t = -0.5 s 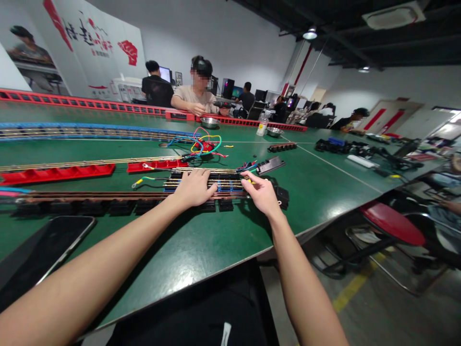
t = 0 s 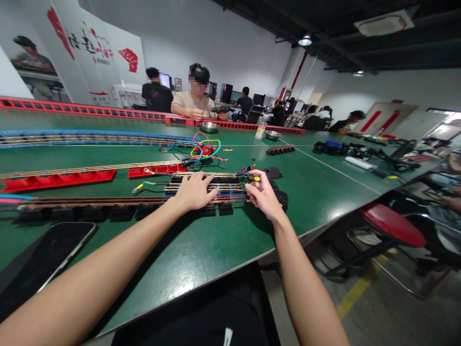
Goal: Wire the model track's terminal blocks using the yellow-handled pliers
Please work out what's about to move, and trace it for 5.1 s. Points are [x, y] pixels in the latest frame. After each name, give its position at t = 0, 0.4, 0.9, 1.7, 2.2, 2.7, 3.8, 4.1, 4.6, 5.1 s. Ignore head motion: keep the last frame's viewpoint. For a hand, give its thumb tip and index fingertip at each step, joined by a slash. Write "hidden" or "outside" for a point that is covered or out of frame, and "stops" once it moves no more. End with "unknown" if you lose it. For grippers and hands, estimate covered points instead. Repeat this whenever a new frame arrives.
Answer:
yellow-handled pliers: [254, 179] [262, 180] [259, 185] [265, 191] [241, 189] [247, 189] [245, 186] [251, 182] [264, 179] [263, 182]
black terminal housing with wires: [273, 174] [271, 171] [270, 170] [269, 169] [265, 158] [257, 156] [267, 163] [271, 168] hidden hidden
right hand: [245, 186]/[248, 174] [265, 188]/[268, 170] [263, 174]/[259, 171] [259, 180]/[251, 179] [234, 196]/[233, 189] [244, 202]/[239, 199] [237, 188]/[239, 183] [244, 176]/[245, 175] [282, 159]/[272, 169] [262, 170]/[258, 173]

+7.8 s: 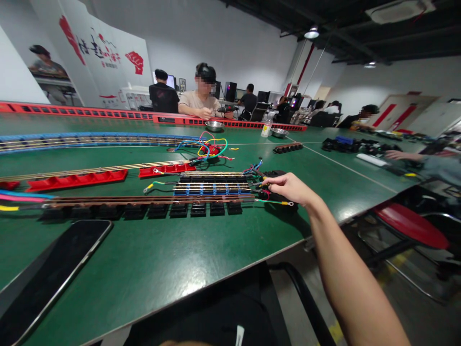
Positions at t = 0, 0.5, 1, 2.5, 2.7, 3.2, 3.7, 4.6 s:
yellow-handled pliers: [264, 184] [265, 183] [264, 187] [278, 177] [275, 178] [261, 177] [272, 183] [298, 205]
right hand: [270, 188]/[261, 188] [270, 188]/[261, 188] [266, 189]/[258, 188] [277, 188]/[274, 177] [273, 189]/[274, 175] [260, 177]/[259, 174] [271, 165]/[267, 170] [295, 192]/[282, 190]

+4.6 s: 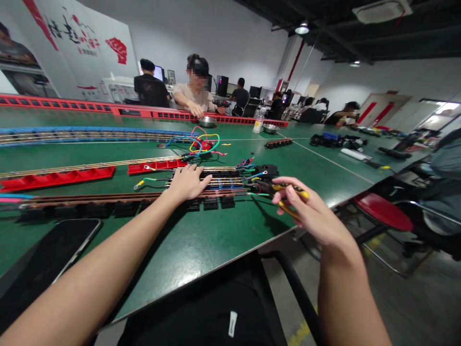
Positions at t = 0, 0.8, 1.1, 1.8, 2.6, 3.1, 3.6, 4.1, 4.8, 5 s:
yellow-handled pliers: [285, 196] [272, 204] [275, 203] [274, 207] [268, 208] [267, 209] stops
left hand: [211, 176]/[204, 169] [210, 175]/[205, 178] [204, 187]/[196, 188] [200, 196]/[194, 196] [200, 195]/[191, 195] [202, 209]/[190, 196] [202, 203]/[189, 194] [201, 202]/[190, 193] [203, 194]/[195, 181] [204, 193]/[193, 178]
right hand: [283, 184]/[271, 183] [294, 197]/[266, 195] [289, 191]/[270, 190] [283, 201]/[268, 194] [268, 219]/[258, 205] [267, 223]/[257, 209] [266, 219]/[258, 206] [264, 218]/[256, 205] [261, 223]/[256, 206] [262, 223]/[256, 207]

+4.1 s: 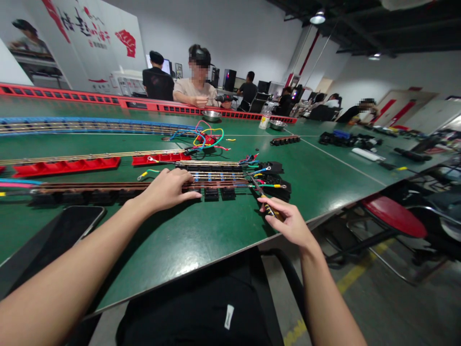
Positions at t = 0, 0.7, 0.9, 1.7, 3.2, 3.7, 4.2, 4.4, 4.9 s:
yellow-handled pliers: [267, 205] [266, 207] [266, 207] [269, 209] [271, 202] [270, 209] [275, 206] [274, 210] [279, 210]
left hand: [202, 195]/[192, 186] [204, 187]/[197, 175] stops
right hand: [265, 215]/[257, 201] [262, 220]/[257, 203] [263, 220]/[257, 204] [267, 221]/[259, 200] [271, 213]/[273, 206] [266, 208]/[260, 211] [282, 197]/[273, 203] [289, 197]/[275, 210] [298, 201]/[275, 211]

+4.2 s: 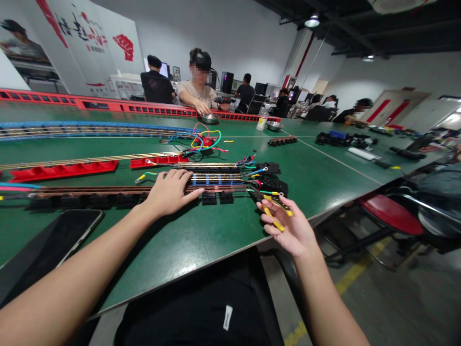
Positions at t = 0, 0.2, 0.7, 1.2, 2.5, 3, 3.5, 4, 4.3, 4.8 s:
yellow-handled pliers: [271, 206] [270, 209] [274, 209] [267, 201] [258, 198] stops
black terminal housing with wires: [270, 168] [270, 168] [270, 168] [270, 168] [279, 172] [278, 170] [278, 170] [277, 170] [276, 170] [279, 173]
right hand: [277, 197]/[269, 203] [284, 197]/[271, 209] [292, 200]/[271, 210] [275, 192]/[262, 198] [248, 213]/[256, 210] [245, 216]/[256, 216] [245, 215]/[256, 217] [244, 216]/[255, 218] [243, 216]/[255, 219] [247, 211]/[257, 219]

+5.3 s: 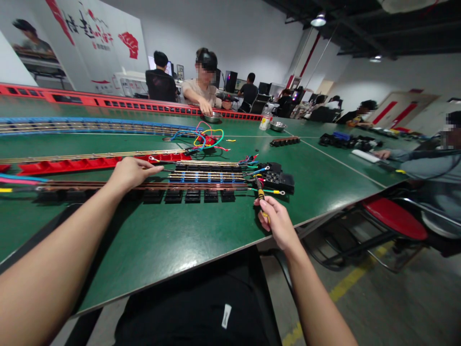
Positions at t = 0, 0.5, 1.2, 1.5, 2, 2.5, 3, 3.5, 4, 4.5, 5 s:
yellow-handled pliers: [261, 198] [266, 204] [274, 204] [265, 200] [263, 199] [258, 196] [257, 195] [259, 196] [267, 199] [269, 198] [263, 197]
black terminal housing with wires: [279, 178] [272, 168] stops
left hand: [165, 168]/[154, 172] [164, 170]/[161, 170] [164, 171]/[162, 172] [165, 171]/[162, 173] [171, 172]/[167, 173] [173, 171]/[172, 172] [174, 171]/[172, 173] [172, 172]/[172, 172] stops
right hand: [259, 200]/[258, 206] [269, 199]/[261, 198] [277, 196]/[268, 207] [266, 197]/[261, 200] [260, 197]/[259, 199] [252, 203]/[261, 204] [245, 206]/[256, 204] [252, 201]/[260, 201] [267, 192]/[265, 195] [276, 190]/[269, 195] [270, 188]/[264, 194]

